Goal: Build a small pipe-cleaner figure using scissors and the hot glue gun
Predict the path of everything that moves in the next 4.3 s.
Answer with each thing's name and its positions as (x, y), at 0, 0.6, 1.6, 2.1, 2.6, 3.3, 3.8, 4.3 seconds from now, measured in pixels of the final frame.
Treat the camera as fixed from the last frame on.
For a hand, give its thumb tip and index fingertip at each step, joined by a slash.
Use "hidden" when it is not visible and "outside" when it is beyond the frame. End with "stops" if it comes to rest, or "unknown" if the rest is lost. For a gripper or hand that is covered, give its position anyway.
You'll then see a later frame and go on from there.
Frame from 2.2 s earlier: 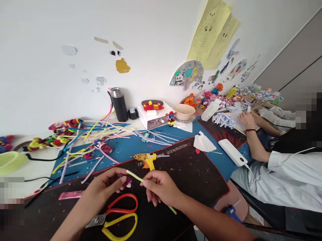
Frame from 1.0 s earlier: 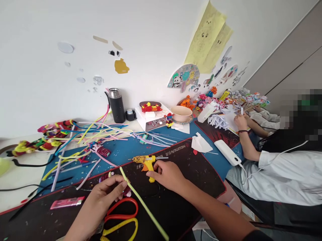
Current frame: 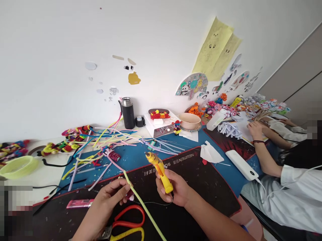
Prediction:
yellow hot glue gun: (159, 169) (146, 171) (146, 169) (145, 168) (144, 168) (143, 169) stops
light green pipe cleaner: (143, 206) (135, 204) stops
small magenta and pink pipe-cleaner figure: (129, 195) (123, 193) (121, 194) stops
left hand: (131, 183)/(130, 193) (125, 181)/(125, 192) (123, 180)/(122, 191) stops
right hand: (163, 169)/(158, 178) (144, 187)/(137, 188) (141, 171)/(141, 185) (140, 172)/(143, 185) (139, 172)/(144, 187) (137, 174)/(145, 188) (138, 174)/(146, 189) (137, 176)/(147, 192)

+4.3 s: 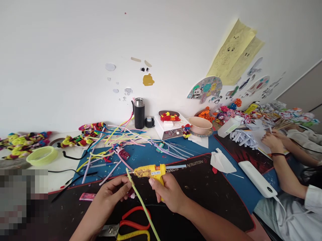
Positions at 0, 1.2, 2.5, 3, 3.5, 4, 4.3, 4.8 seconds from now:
yellow hot glue gun: (155, 173) (156, 175) (167, 177) (166, 179) (167, 175) stops
light green pipe cleaner: (143, 205) (143, 205) (144, 209) (146, 212) stops
small magenta and pink pipe-cleaner figure: (130, 193) (130, 193) (130, 194) (132, 197) (133, 197) (135, 196) (134, 196) (135, 198)
left hand: (134, 181)/(132, 192) (134, 181)/(132, 191) (133, 182)/(130, 192) (136, 184)/(133, 193) (136, 185)/(136, 193) (138, 187)/(138, 189) (139, 188)/(137, 192) (139, 190)/(137, 196)
right hand: (148, 178)/(156, 195) (150, 181)/(158, 199) (159, 178)/(163, 189) (160, 183)/(160, 193) (136, 191)/(141, 195) (130, 202)/(143, 198) (130, 204)/(143, 200) (135, 195)/(139, 198)

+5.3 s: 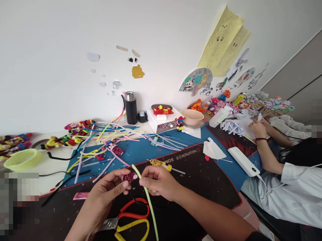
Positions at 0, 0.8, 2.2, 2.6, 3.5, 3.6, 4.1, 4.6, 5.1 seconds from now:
light green pipe cleaner: (149, 200) (149, 205) (150, 206) (151, 207) (150, 207) (150, 207) (155, 201) (156, 193) (158, 192)
small magenta and pink pipe-cleaner figure: (129, 177) (128, 174) (129, 178) (129, 179) (127, 179) (127, 179) (127, 179) (127, 181) (127, 184)
left hand: (129, 179)/(129, 173) (129, 173)/(127, 174) (132, 176)/(132, 173) (132, 175)/(133, 174) (131, 175)/(131, 175) (131, 175)/(131, 175) (131, 174)/(131, 174) (132, 175)/(132, 176) (132, 179)/(131, 180)
right hand: (138, 181)/(144, 182) (138, 190)/(146, 192) (140, 189)/(146, 190) (141, 191)/(146, 191) (138, 190)/(144, 191) (138, 189)/(143, 190) (132, 187)/(138, 186) (135, 183)/(141, 185) (137, 183)/(142, 185)

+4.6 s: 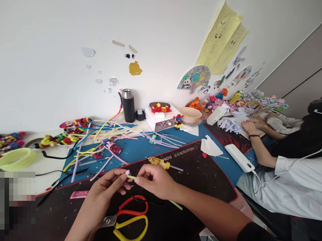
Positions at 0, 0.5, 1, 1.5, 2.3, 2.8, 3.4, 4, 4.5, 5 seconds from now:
small magenta and pink pipe-cleaner figure: (125, 179) (125, 182) (125, 184) (127, 187) (129, 190) (129, 189) (127, 184) (126, 186) (129, 188) (132, 189)
left hand: (130, 173)/(130, 174) (130, 176)/(129, 178) (129, 176)/(128, 175) (130, 178)/(130, 178) (131, 182)/(131, 180) (132, 181)/(132, 178) (130, 176)/(129, 174) (130, 178)/(130, 176) (132, 181)/(132, 178) (135, 180)/(132, 180)
right hand: (133, 180)/(140, 182) (135, 181)/(140, 183) (133, 182)/(140, 183) (130, 186)/(140, 184) (131, 190)/(138, 186) (132, 184)/(139, 183) (129, 189)/(138, 187) (132, 185)/(140, 184) stops

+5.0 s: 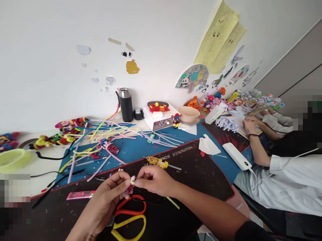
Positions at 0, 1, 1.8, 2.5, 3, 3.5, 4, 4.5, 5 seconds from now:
small magenta and pink pipe-cleaner figure: (129, 189) (133, 183) (132, 184) (131, 183) (130, 184) (131, 187) (131, 187) (131, 188) (134, 190)
left hand: (133, 180)/(130, 180) (136, 179)/(136, 179) (135, 179)/(134, 178) (135, 178)/(133, 179) (132, 178)/(131, 178) (132, 179)/(132, 182) (134, 180)/(133, 184) (133, 180)/(134, 185) (136, 183)/(135, 191)
right hand: (130, 187)/(138, 185) (131, 181)/(139, 181) (130, 184)/(137, 184) (136, 179)/(141, 182) (137, 178)/(141, 181) (136, 179)/(140, 181) (137, 179)/(141, 182) (132, 182)/(140, 182) (133, 185)/(140, 183)

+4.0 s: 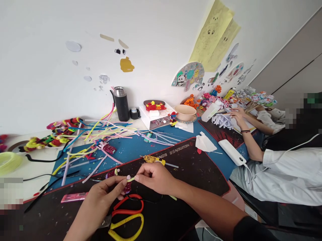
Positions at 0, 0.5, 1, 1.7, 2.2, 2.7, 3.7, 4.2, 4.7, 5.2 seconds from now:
left hand: (130, 179)/(130, 184) (129, 179)/(131, 184) (133, 182)/(132, 190) (127, 179)/(129, 182) (130, 180)/(130, 186) (130, 180)/(129, 186) (132, 178)/(131, 179) (130, 177)/(129, 180) stops
right hand: (134, 178)/(138, 181) (129, 182)/(137, 181) (130, 184)/(137, 183) (126, 184)/(135, 182) (128, 183)/(136, 181) (127, 186)/(134, 183) (126, 184)/(135, 182) (128, 185)/(135, 184) (128, 183)/(136, 183) (130, 181)/(133, 179)

